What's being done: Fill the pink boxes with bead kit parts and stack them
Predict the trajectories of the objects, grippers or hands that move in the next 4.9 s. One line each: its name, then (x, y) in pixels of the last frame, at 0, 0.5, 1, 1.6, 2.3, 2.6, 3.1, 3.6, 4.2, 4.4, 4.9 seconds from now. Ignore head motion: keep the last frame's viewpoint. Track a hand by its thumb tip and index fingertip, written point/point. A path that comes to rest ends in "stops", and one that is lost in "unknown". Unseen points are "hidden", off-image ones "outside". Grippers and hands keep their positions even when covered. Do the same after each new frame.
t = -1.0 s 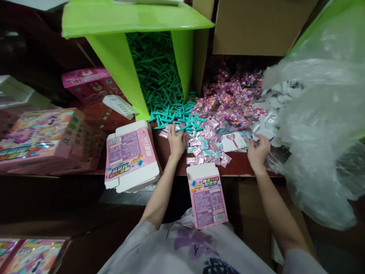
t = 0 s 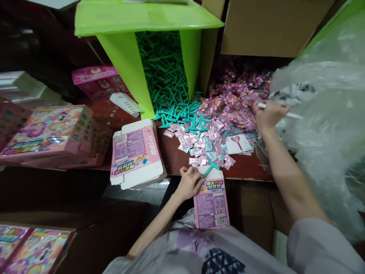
pink bead kit box: (210, 200) (210, 200) (210, 200) (210, 200) (211, 208) (212, 212) (196, 216) (196, 225) outside outside outside
flat pink box blank: (133, 151) (133, 151) (133, 151) (133, 151) (133, 151) (133, 151) (133, 151) (133, 151) (133, 151) (134, 155) (164, 164)
white pegboard: (282, 113) (232, 157) (210, 164) hidden hidden hidden hidden hidden hidden hidden hidden
small bag of colorful beads: hidden (213, 153) (191, 163) (207, 170) hidden hidden hidden hidden hidden hidden hidden
left hand: (204, 180)/(205, 177) (207, 176)/(208, 178) (193, 162)/(188, 161) (210, 168)/(204, 159) (205, 184)/(204, 185) (192, 189)/(197, 185) (191, 188)/(193, 187) (192, 208)/(194, 197) outside (9, 170)/outside (132, 174)/(156, 162)
right hand: (260, 107)/(260, 107) (225, 148)/(229, 150) (227, 144)/(220, 148) (218, 172)/(218, 177) (212, 180)/(211, 182) (225, 187)/(218, 179) (210, 190)/(208, 187) (209, 205)/(206, 199) (157, 153)/(163, 144) (156, 154)/(156, 151) (186, 163)/(190, 155)

